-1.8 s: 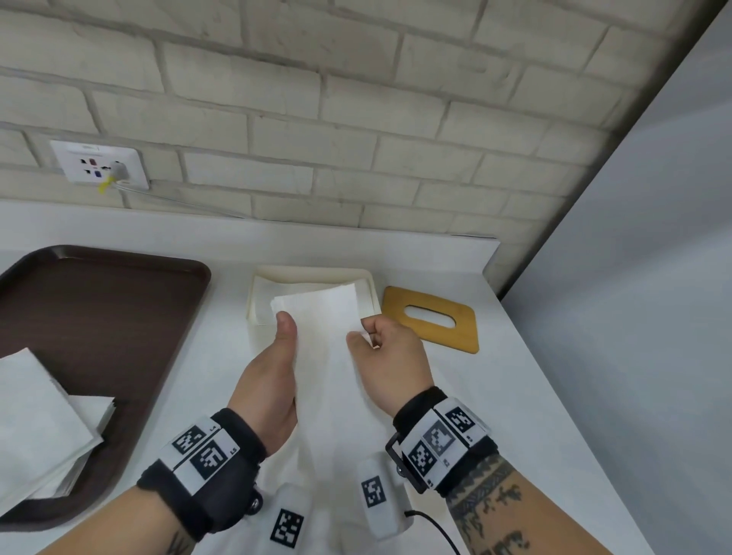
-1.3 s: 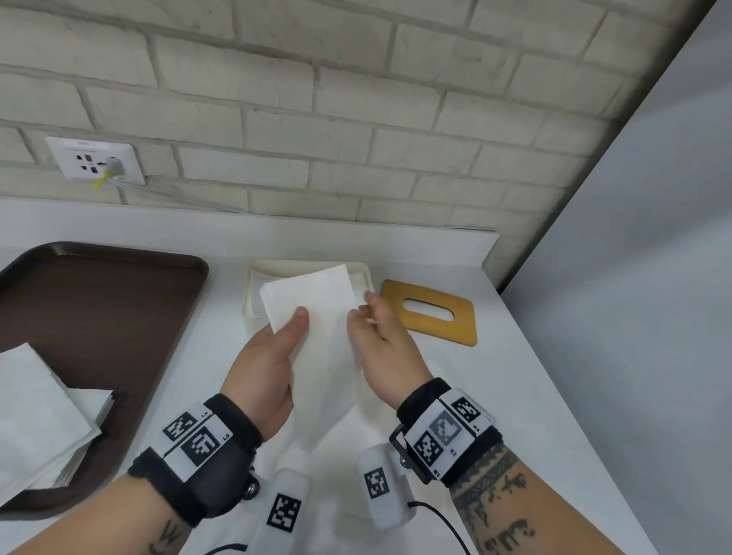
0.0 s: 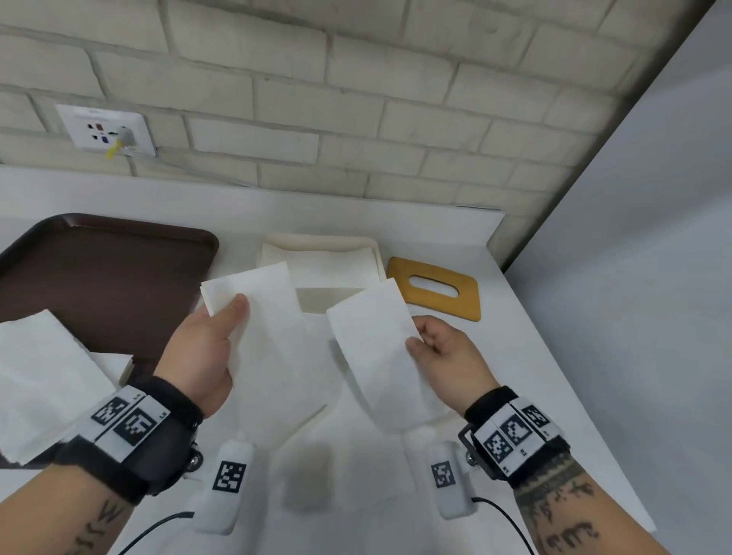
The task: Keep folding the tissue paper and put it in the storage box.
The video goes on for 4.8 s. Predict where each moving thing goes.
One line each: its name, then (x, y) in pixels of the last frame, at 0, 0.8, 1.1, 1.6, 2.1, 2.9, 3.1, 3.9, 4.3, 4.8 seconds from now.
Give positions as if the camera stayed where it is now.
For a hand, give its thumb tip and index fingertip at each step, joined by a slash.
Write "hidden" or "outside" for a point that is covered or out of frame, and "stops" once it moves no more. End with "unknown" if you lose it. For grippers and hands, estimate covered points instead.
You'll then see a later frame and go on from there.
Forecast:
stack of folded white tissues: (269, 349) (351, 338) (356, 339) (353, 333) (301, 334) (331, 338) (344, 352) (344, 358) (357, 350) (379, 320)
folded white tissue: (381, 352) (350, 338) (355, 340) hidden hidden hidden hidden hidden hidden hidden
folded white tissue: hidden hidden hidden hidden (458, 391) (495, 356) (450, 335) (343, 358) hidden hidden
left hand: (241, 295)/(259, 293) (318, 268)/(357, 286) (334, 290)/(352, 289) (346, 305)/(354, 298) (288, 303)/(292, 297) (318, 307)/(325, 302) (327, 316)/(336, 307) (304, 304)/(339, 317) (327, 307)/(348, 308) (325, 316)/(327, 291)
right hand: (409, 341)/(396, 334) (379, 308)/(374, 305) (382, 315)/(380, 317) (370, 344)/(366, 333) (466, 377)/(479, 368) (506, 362)/(518, 351) (463, 333)/(462, 309) (360, 359)/(362, 311) (362, 361)/(380, 308) (422, 350)/(430, 340)

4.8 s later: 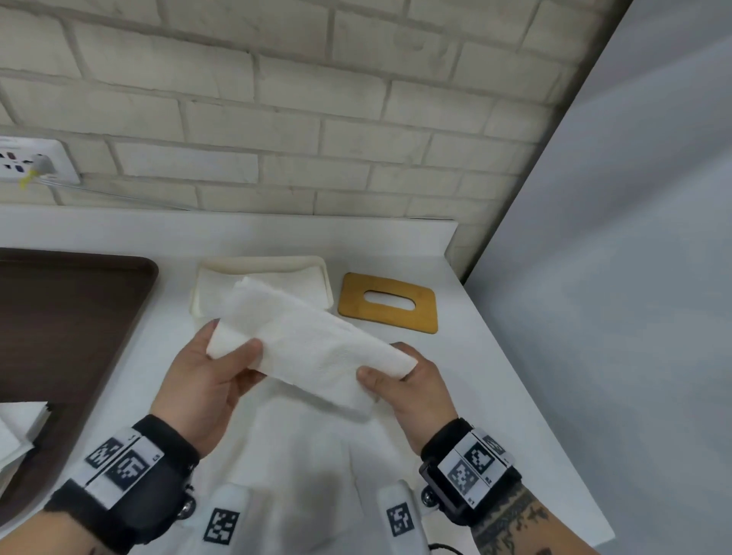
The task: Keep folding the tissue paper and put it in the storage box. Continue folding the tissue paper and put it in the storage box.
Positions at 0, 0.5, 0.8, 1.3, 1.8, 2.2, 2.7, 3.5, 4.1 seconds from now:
stack of folded white tissues: (311, 346) (289, 400) (289, 394) (263, 392) (265, 280) (257, 294) (236, 288) (262, 287) (262, 287)
stack of folded white tissues: hidden (252, 363) (252, 363) (252, 363) (252, 363) (252, 363) (252, 363) (230, 366) (221, 417)
left hand: (255, 345)/(258, 318) (248, 416)/(237, 392) (250, 411)/(244, 394) (236, 389)/(232, 388) (222, 390)/(217, 382) (247, 418)/(234, 382) (253, 396)/(242, 394) (208, 368)/(201, 377) (187, 357)/(219, 363)
right hand: (357, 374)/(368, 362) (330, 415)/(333, 387) (334, 412)/(334, 379) (276, 392)/(270, 326) (275, 260)/(276, 254) (260, 281)/(263, 266) (203, 305)/(231, 311) (251, 367)/(267, 331) (274, 400)/(277, 401)

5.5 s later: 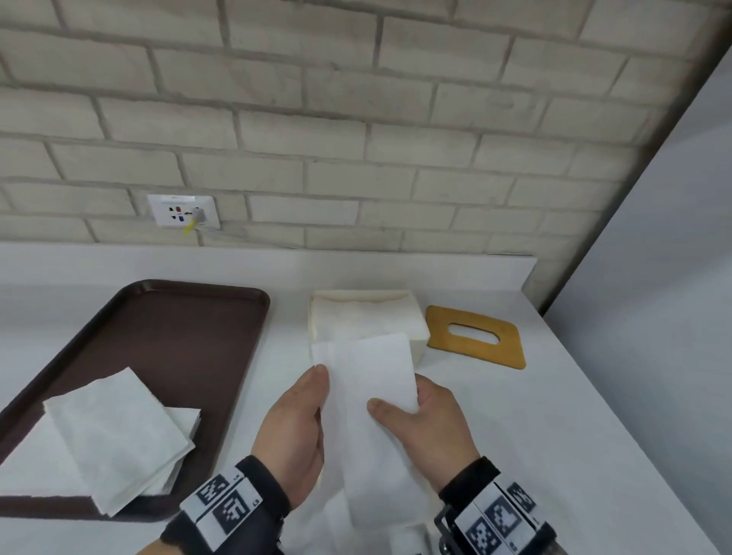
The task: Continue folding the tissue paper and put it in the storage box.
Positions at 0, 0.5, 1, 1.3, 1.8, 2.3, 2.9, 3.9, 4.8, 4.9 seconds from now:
stack of folded white tissues: (372, 423) (379, 410) (364, 399) (279, 358) (286, 389) (309, 392) (334, 381) (383, 414) (367, 416) (348, 413)
folded white tissue: hidden hidden hidden (416, 463) (416, 463) (435, 437) (450, 438) (387, 415) hidden hidden
left hand: (319, 374)/(351, 371) (344, 366)/(371, 361) (332, 351)/(358, 353) (243, 330)/(268, 324) (256, 361)/(279, 352) (279, 358)/(299, 348) (303, 354)/(324, 343) (342, 369)/(373, 364) (343, 373)/(364, 366) (320, 370)/(339, 362)
right hand: (372, 403)/(374, 391) (376, 389)/(375, 380) (381, 386)/(385, 387) (403, 447)/(414, 432) (415, 453)/(433, 422) (432, 427)/(442, 428) (460, 398)/(447, 391) (394, 404)/(392, 364) (378, 400)/(384, 389) (409, 392)/(415, 383)

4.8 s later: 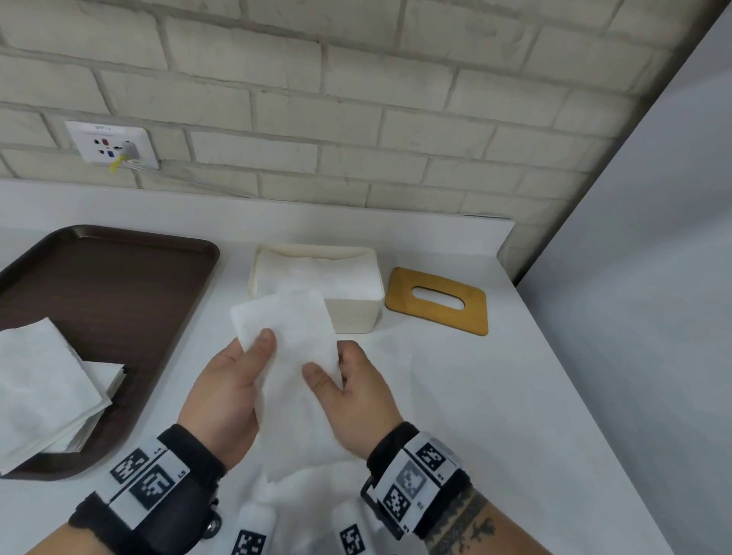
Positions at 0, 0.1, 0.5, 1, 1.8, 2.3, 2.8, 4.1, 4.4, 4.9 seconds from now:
stack of folded white tissues: (295, 378) (274, 373) (237, 361) (267, 367) (279, 344) (306, 373) (312, 403) (182, 383) (193, 384) (241, 365)
folded white tissue: hidden hidden (383, 400) (334, 344) (279, 344) hidden hidden hidden hidden hidden
folded white tissue: hidden hidden hidden hidden hidden (362, 456) (362, 456) (334, 405) (343, 425) (300, 338)
left hand: (267, 329)/(296, 324) (243, 325)/(269, 318) (199, 317)/(224, 304) (245, 311)/(281, 303) (241, 310)/(276, 299) (248, 383)/(238, 353) (259, 403)/(258, 390) (176, 348)/(186, 336) (181, 360)/(201, 338) (233, 321)/(253, 323)
right hand: (307, 361)/(319, 350) (348, 354)/(360, 345) (395, 377)/(407, 381) (339, 309)/(347, 283) (290, 362)/(332, 301) (364, 380)/(369, 374) (353, 407)/(358, 379) (358, 403)/(372, 377) (358, 396)/(388, 383) (321, 334)/(323, 306)

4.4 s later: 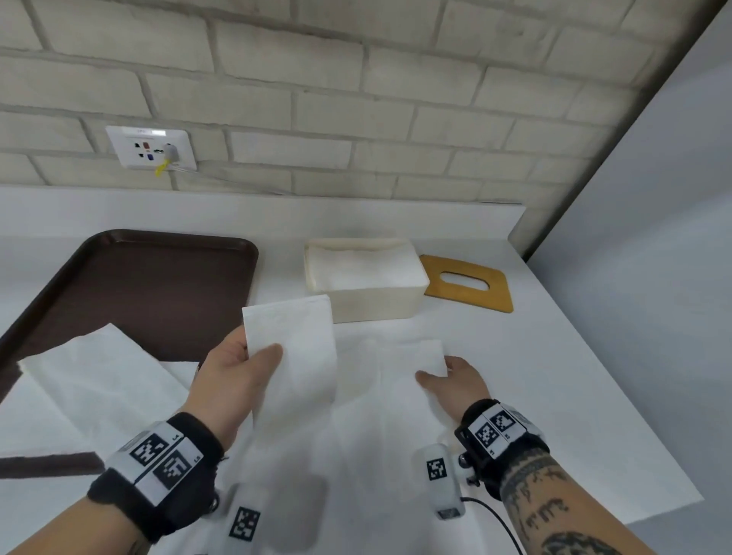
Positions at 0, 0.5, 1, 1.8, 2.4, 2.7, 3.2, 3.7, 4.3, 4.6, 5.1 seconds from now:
stack of folded white tissues: (294, 372) (332, 352) (368, 342) (370, 357) (367, 376) (376, 357) (340, 361) (277, 371) (287, 378) (289, 368) (312, 372)
folded white tissue: (409, 400) (403, 323) (381, 337) hidden hidden hidden hidden hidden hidden hidden hidden
folded white tissue: hidden hidden hidden hidden hidden hidden hidden (366, 412) (370, 350) (347, 360) (350, 348)
left hand: (282, 351)/(291, 330) (322, 312)/(336, 314) (331, 301)/(353, 295) (321, 376)/(324, 347) (319, 382)/(313, 358) (349, 348)/(361, 333) (326, 328)/(332, 326) (261, 336)/(272, 331) (270, 337)/(286, 332) (297, 326)/(319, 322) (314, 334)/(334, 333)
right hand: (418, 374)/(438, 361) (405, 319)/(406, 294) (375, 319)/(380, 284) (412, 361)/(420, 349) (407, 381)/(414, 342) (384, 361)/(377, 309) (364, 340)/(366, 337) (383, 394)/(391, 394) (396, 339)/(391, 335) (370, 331)/(373, 326) (376, 308)/(381, 303)

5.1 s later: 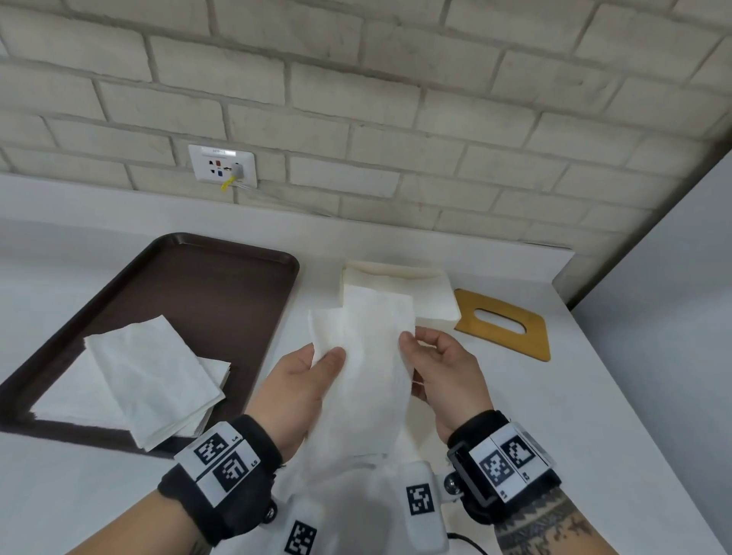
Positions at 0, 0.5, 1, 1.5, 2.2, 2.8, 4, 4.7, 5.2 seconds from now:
stack of folded white tissues: (332, 389) (340, 388) (347, 383) (351, 381) (371, 380) (366, 356) (393, 375) (395, 287) (385, 296)
folded white tissue: (372, 372) (388, 369) (387, 378) (395, 373) (371, 380) hidden hidden hidden hidden
left hand: (338, 352)/(358, 355) (342, 353)/(360, 352) (354, 351)/(377, 356) (351, 344)/(371, 347) (334, 330)/(378, 335) (329, 319)/(352, 310) (354, 371)/(370, 370) (345, 369)/(347, 353) (373, 396)/(362, 381)
right hand: (402, 335)/(408, 331) (431, 310)/(438, 311) (415, 316)/(410, 327) (429, 313)/(438, 308) (404, 317)/(398, 312) (391, 404)/(394, 380) (408, 392)/(403, 331) (405, 267)/(404, 264) (391, 281)/(391, 266)

